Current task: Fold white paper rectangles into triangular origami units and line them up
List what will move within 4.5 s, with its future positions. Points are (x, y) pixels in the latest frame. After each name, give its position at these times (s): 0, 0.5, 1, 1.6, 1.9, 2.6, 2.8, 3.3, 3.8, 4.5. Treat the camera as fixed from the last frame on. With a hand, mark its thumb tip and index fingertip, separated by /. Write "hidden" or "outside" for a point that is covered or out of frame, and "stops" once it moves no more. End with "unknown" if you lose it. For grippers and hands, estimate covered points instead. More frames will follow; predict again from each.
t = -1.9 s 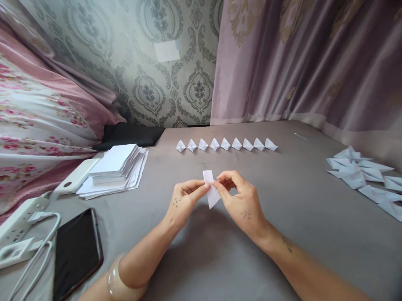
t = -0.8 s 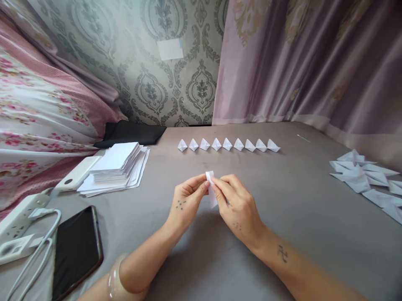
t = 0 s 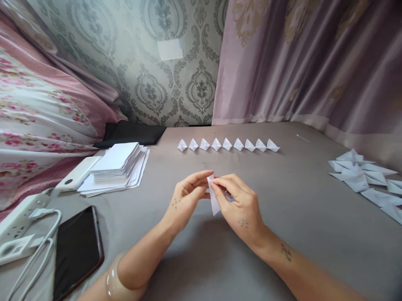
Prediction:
white folded origami paper: (214, 196) (219, 206) (220, 188) (218, 181) (218, 198) (215, 195) (212, 197) (214, 196) (216, 197) (210, 203)
left hand: (211, 184)/(214, 174) (210, 183)/(211, 184) (214, 184)/(214, 178) (217, 187)/(217, 181) (219, 188)/(219, 183) (213, 183)/(214, 183) (209, 179)/(210, 181) (213, 182)/(212, 182) (212, 180)/(214, 182) (210, 181)/(213, 183)
right hand: (217, 185)/(210, 184) (217, 185)/(212, 191) (224, 182)/(218, 184) (222, 186)/(214, 183) (220, 185)/(214, 186) (215, 186)/(209, 186) (214, 186)/(211, 193) (213, 185)/(215, 179) (214, 182)/(213, 178) (220, 194)/(205, 181)

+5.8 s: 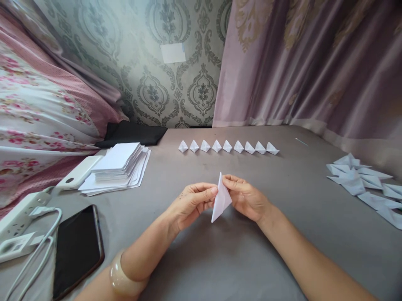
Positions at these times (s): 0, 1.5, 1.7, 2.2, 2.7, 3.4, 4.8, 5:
white folded origami paper: (221, 198) (210, 186) (211, 188) (210, 191) (216, 197) (212, 190) (209, 182) (209, 181)
left hand: (218, 190)/(221, 191) (211, 188)/(214, 180) (212, 187)/(215, 180) (207, 181)/(212, 182) (218, 188)/(216, 177) (209, 185)/(208, 190) (203, 183)/(209, 185) (202, 187)/(209, 187)
right hand: (223, 179)/(223, 184) (221, 188)/(214, 176) (220, 189)/(212, 175) (224, 193)/(209, 175) (218, 182)/(213, 184) (216, 185)/(213, 190) (221, 183)/(207, 180) (222, 186)/(207, 185)

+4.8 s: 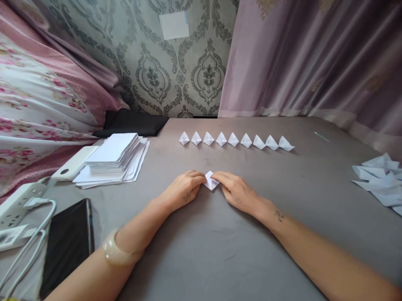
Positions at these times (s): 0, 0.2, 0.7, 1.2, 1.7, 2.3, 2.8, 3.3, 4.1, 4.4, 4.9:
left hand: (203, 181)/(210, 184) (201, 186)/(210, 186) (204, 186)/(208, 185) (206, 181)/(205, 184) (202, 178)/(203, 182) (202, 176)/(201, 180) (202, 176)/(200, 179) (203, 177)/(213, 177) (200, 176)/(201, 178) stops
right hand: (224, 183)/(207, 178) (225, 186)/(207, 184) (223, 187)/(209, 185) (220, 184)/(216, 183) (221, 178)/(218, 182) (220, 176)/(219, 181) (219, 176)/(220, 182) (223, 175)/(223, 177) (213, 188)/(206, 178) stops

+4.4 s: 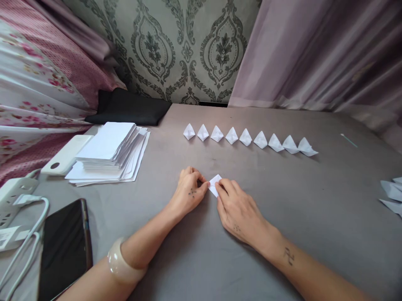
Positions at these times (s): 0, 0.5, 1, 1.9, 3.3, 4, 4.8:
left hand: (207, 182)/(206, 184) (209, 183)/(207, 185) (215, 181)/(212, 176) (210, 181)/(212, 183) (206, 182)/(205, 185) (207, 181)/(205, 180) (206, 185)/(216, 184)
right hand: (221, 198)/(214, 189) (220, 197)/(211, 187) (220, 185)/(214, 175) (230, 183)/(222, 184) (225, 181)/(226, 188) (225, 181)/(228, 187) (236, 194)/(224, 189)

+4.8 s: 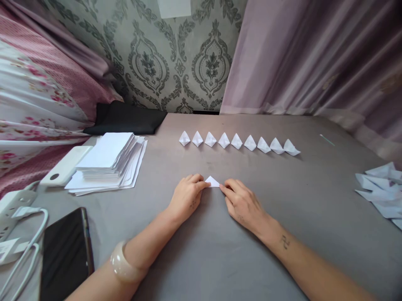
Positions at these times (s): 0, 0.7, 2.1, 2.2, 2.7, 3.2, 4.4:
white folded origami paper: (212, 182) (208, 182) (207, 186) (206, 187) (208, 183) (209, 179) (221, 208)
left hand: (202, 186)/(211, 185) (196, 199)/(203, 191) (195, 191)/(201, 188) (199, 192)/(203, 182) (210, 187)/(209, 183) (212, 186)/(212, 184) (220, 204)/(217, 210)
right hand: (229, 193)/(219, 189) (218, 200)/(208, 185) (212, 186)/(208, 180) (212, 187)/(208, 182) (225, 184)/(219, 177) (220, 194)/(213, 176) (227, 214)/(218, 211)

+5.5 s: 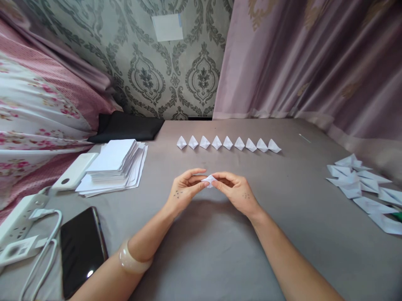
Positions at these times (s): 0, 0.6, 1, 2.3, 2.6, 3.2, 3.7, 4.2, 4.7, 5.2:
white folded origami paper: (210, 181) (207, 182) (205, 181) (205, 183) (205, 183) (205, 183) (205, 183) (205, 183) (201, 185) (207, 172)
left hand: (210, 184)/(206, 172) (207, 180)/(207, 181) (209, 184)/(206, 185) (203, 188)/(205, 189) (204, 186)/(204, 189) (200, 182)/(202, 185) (200, 182)/(198, 180) (201, 182)/(202, 183) (203, 177)/(199, 183) (206, 178)/(204, 177)
right hand: (213, 182)/(211, 177) (211, 181)/(208, 182) (207, 184)/(207, 182) (214, 186)/(205, 186) (210, 187)/(206, 186) (209, 181)/(208, 186) (209, 181)/(212, 184) (209, 181)/(204, 178) (203, 186)/(204, 185) (205, 176)/(208, 176)

